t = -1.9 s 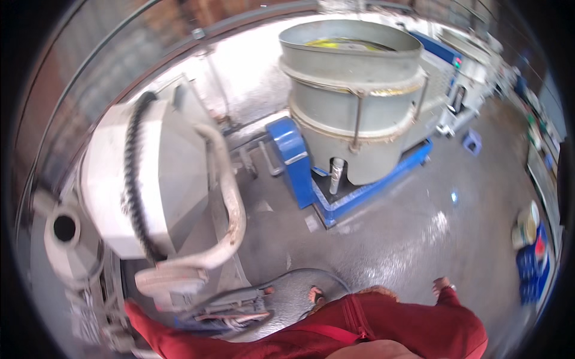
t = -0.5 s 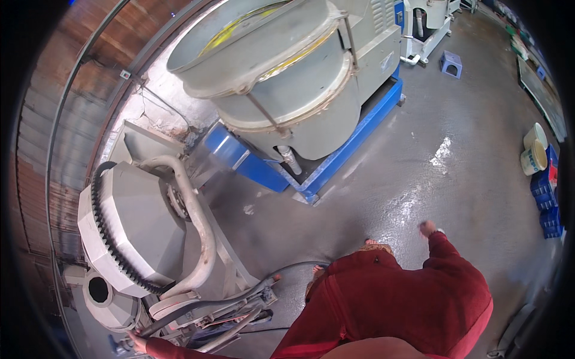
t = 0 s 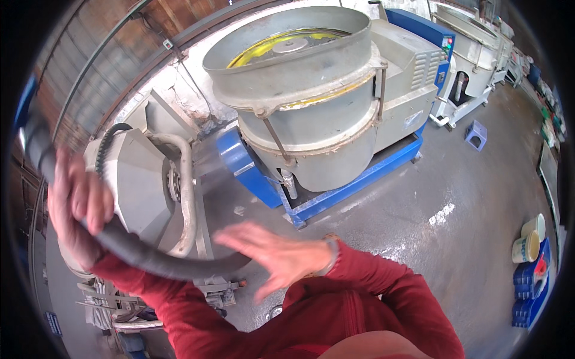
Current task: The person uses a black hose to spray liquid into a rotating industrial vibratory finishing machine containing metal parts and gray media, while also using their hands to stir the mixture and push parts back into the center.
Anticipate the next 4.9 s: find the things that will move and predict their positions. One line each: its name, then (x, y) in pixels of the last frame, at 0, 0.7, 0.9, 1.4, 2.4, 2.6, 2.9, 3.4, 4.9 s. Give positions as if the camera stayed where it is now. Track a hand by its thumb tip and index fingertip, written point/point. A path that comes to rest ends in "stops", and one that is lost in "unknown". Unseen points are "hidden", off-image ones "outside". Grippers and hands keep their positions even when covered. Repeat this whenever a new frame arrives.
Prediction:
black hose with blue-handled valve: (135, 251) (279, 125) (267, 101) (277, 117) (234, 116) (236, 114) (238, 117) (271, 128) (381, 20)
left hand: (64, 174)/(71, 156) (268, 1)/outside (283, 27)/(267, 19) (288, 68)/(272, 67) (263, 72)/(247, 69) (270, 67)/(255, 63) (278, 71)/(266, 65) (262, 75)/(253, 72) (268, 193)/(272, 202)
right hand: (257, 284)/(230, 234) (312, 114)/(303, 104) (324, 99)/(309, 95) (356, 77)/(325, 71) (291, 52)/(285, 59) (278, 54)/(280, 61) (284, 61)/(277, 65) (294, 83)/(289, 83) (290, 38)/(294, 34)

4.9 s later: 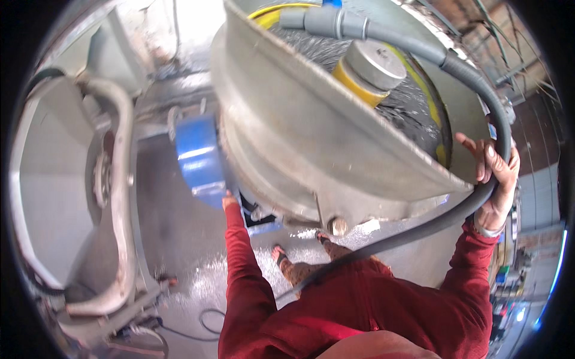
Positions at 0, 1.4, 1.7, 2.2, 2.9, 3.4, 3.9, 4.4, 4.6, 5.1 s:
black hose with blue-handled valve: (501, 144) (491, 202) (489, 197) (456, 192) (422, 176) (406, 154) (410, 143) (406, 146) (399, 136) (316, 90)
left hand: (216, 192)/(216, 201) (232, 241)/(231, 240) (300, 283)/(307, 273) (462, 206)/(451, 172) (436, 185)/(402, 120) (426, 164)/(380, 148) (429, 161)/(383, 142) (426, 161)/(374, 143) (425, 156)/(362, 134) (345, 150)/(264, 128)
right hand: (492, 145)/(483, 118) (493, 160)/(492, 141) (512, 147)/(494, 108) (519, 180)/(493, 106) (490, 105)/(487, 84) (485, 106)/(477, 93) (487, 100)/(478, 88) (493, 101)/(484, 90) (493, 102)/(484, 91) (485, 97)/(473, 89)

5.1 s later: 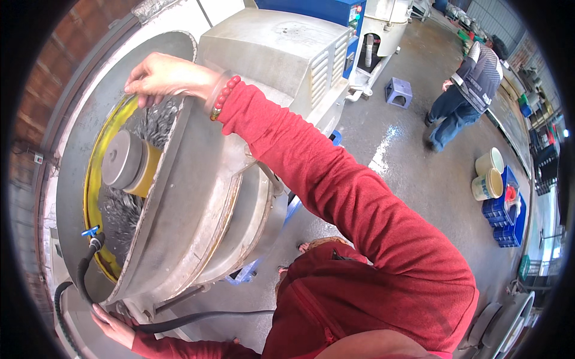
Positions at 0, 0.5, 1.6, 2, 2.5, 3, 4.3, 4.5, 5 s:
black hose with blue-handled valve: (84, 292) (83, 291) (78, 267) hidden hidden hidden (88, 263) (86, 261) (87, 280)
left hand: (94, 306)/(93, 305) (88, 303)/(88, 301) (85, 271)/(85, 277) (92, 280)/(100, 283) (100, 271)/(83, 263) (93, 276)/(83, 280) (85, 263)/(84, 272) (83, 264)/(83, 275) (87, 271)/(90, 274)
right hand: (128, 91)/(130, 95) (129, 87)/(128, 92) (171, 50)/(178, 11) (410, 38)/(431, 41) (441, 45)/(450, 41) (397, 230)/(397, 231) (391, 201)/(388, 202) (391, 203)/(389, 205) (390, 207)/(387, 210)

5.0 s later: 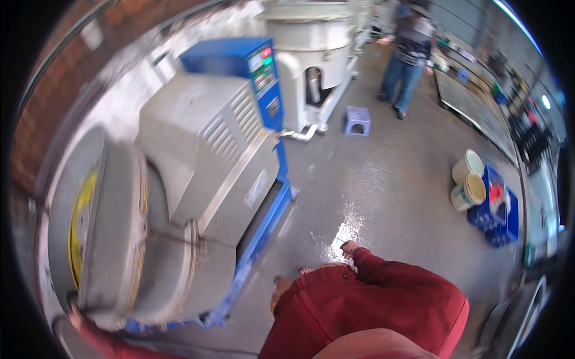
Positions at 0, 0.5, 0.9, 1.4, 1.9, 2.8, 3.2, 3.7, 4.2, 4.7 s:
left hand: (71, 293)/(74, 296) (74, 292)/(70, 301) (74, 292)/(78, 296) (79, 306)/(81, 303) (83, 306)/(73, 301) (83, 306)/(72, 299) (84, 307)/(72, 301) (82, 311)/(75, 306) (77, 311)/(77, 310) (75, 309)/(74, 312)
right hand: (343, 246)/(341, 249) (330, 224)/(330, 217) (141, 146)/(130, 125) (81, 184)/(82, 159) (82, 182)/(85, 153) (83, 180)/(85, 149) (80, 187)/(80, 155) (81, 191)/(79, 156) (69, 202)/(64, 178) (78, 203)/(75, 186)

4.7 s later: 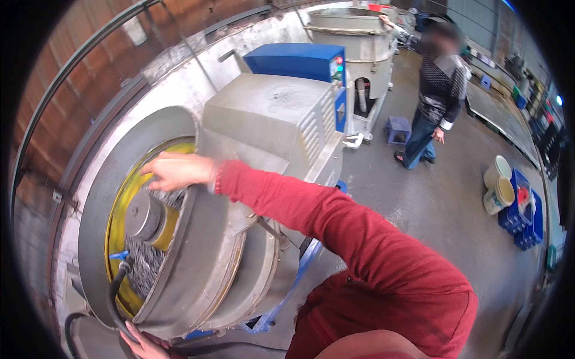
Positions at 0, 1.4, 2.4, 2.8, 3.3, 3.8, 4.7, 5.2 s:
black hose with blue-handled valve: (117, 319) (114, 312) (119, 318) (123, 317) (121, 332) (117, 330) (121, 342) outside
left hand: (125, 325)/(119, 327) (123, 323)/(118, 325) (127, 317)/(122, 321) (130, 318)/(127, 313) (138, 348)/(126, 334) (136, 345)/(120, 332) (123, 350)/(114, 331) unknown
right hand: (153, 194)/(145, 175) (144, 167)/(144, 166) (154, 156)/(156, 157) (158, 158)/(156, 156) (149, 193)/(149, 188) (147, 200)/(150, 197) (143, 199)/(139, 192) unknown

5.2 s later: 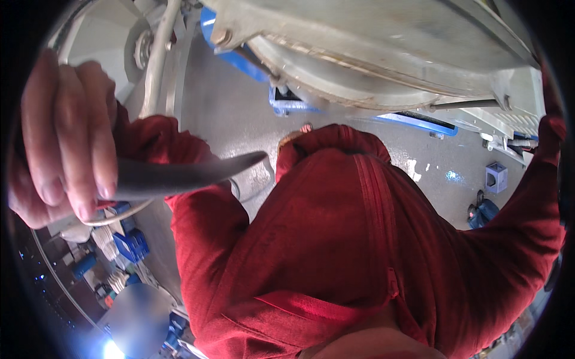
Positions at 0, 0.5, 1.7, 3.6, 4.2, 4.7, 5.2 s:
black hose with blue-handled valve: (148, 180) (101, 183) hidden hidden (71, 152) outside hidden

